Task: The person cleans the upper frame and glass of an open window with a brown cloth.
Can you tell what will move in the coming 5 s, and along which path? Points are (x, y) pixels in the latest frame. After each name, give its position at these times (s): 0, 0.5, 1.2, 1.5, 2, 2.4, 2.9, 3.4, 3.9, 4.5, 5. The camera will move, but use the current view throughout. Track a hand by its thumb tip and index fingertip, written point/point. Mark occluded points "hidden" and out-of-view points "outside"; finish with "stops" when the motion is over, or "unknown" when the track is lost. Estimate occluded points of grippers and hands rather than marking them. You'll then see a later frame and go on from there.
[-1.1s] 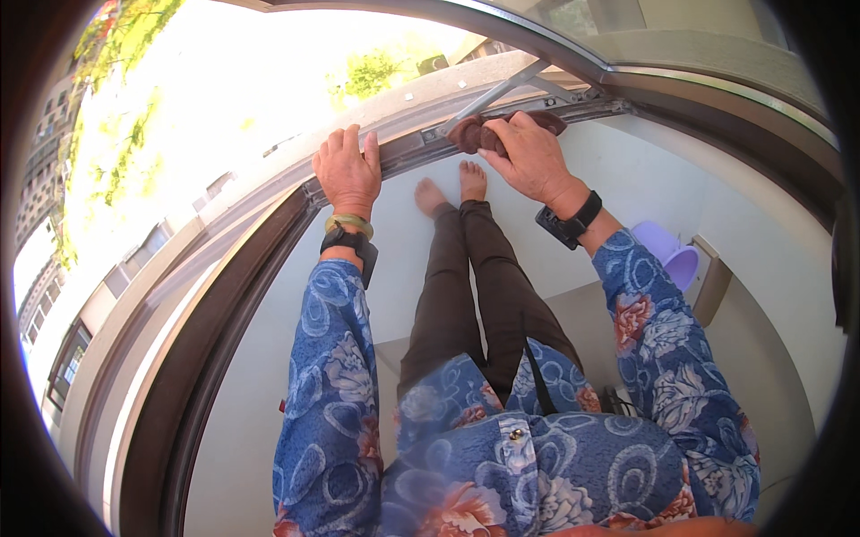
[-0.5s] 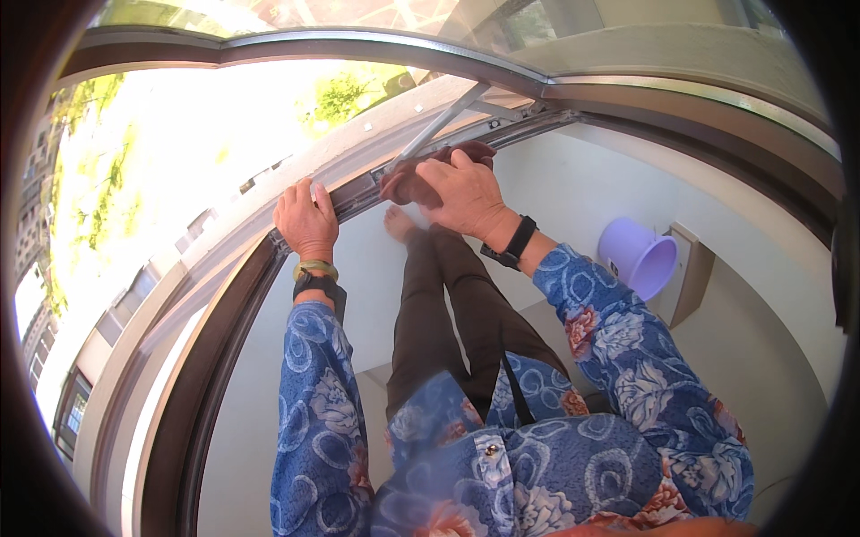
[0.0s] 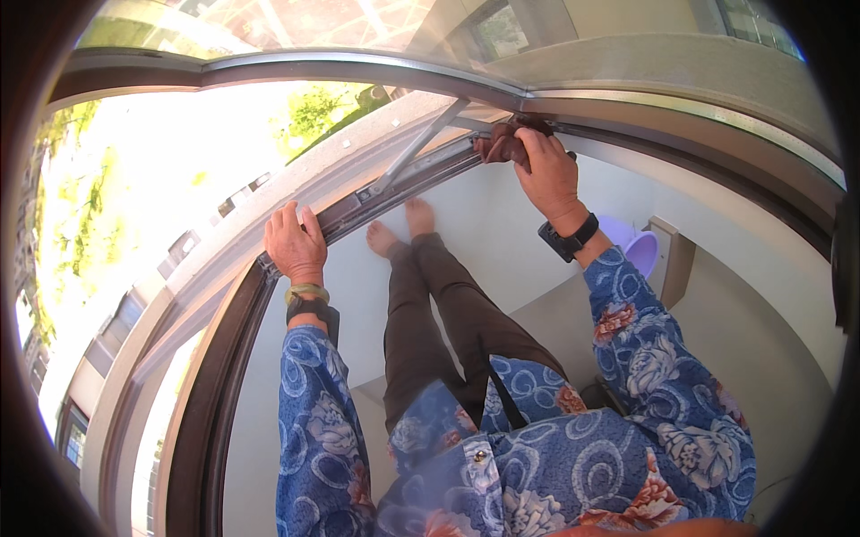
brown cloth: (511, 142) (511, 136) (504, 148) (484, 159) (360, 215) (399, 171) (372, 115) (422, 170) (384, 195) (335, 184) (303, 236)
left hand: (306, 208)/(295, 203) (313, 208)/(302, 201) (316, 210)/(304, 202) (315, 209)/(305, 201) (311, 209)/(303, 198) (307, 209)/(302, 203) (317, 200)/(310, 194) (315, 208)/(307, 203) (297, 214)/(297, 204) (268, 226)/(283, 210) (269, 264)/(266, 246)
right hand: (519, 160)/(520, 133) (521, 147)/(524, 131) (516, 161)/(515, 142) (496, 166)/(495, 149) (371, 220)/(372, 206) (410, 151)/(395, 144) (362, 122)/(367, 103) (438, 198)/(433, 171) (390, 225)/(390, 198) (333, 158)/(319, 154) (316, 249)/(312, 228)

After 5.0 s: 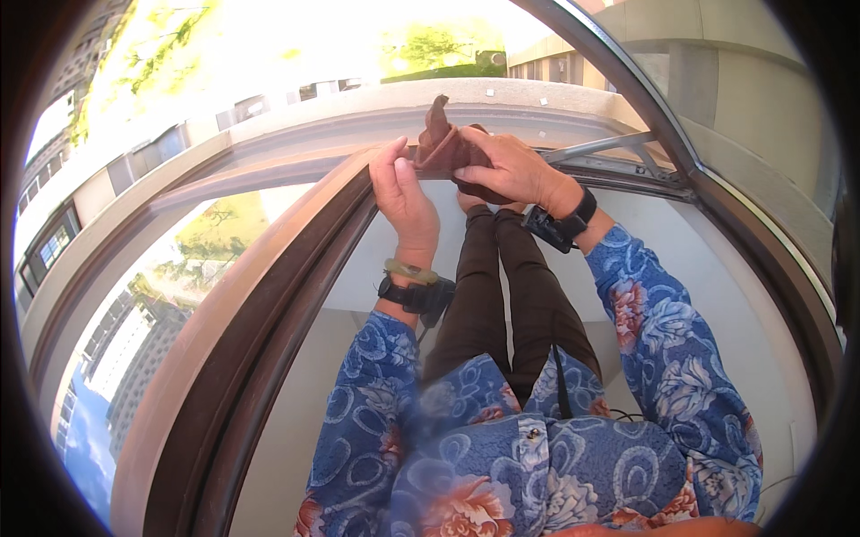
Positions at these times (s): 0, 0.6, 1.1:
brown cloth: (450, 152) (458, 159) (559, 59)
left hand: (402, 159)/(405, 140) (413, 185)/(394, 159) (450, 173)/(452, 159)
right hand: (460, 172)/(460, 149) (470, 196)/(481, 173) (555, 58)/(569, 35)

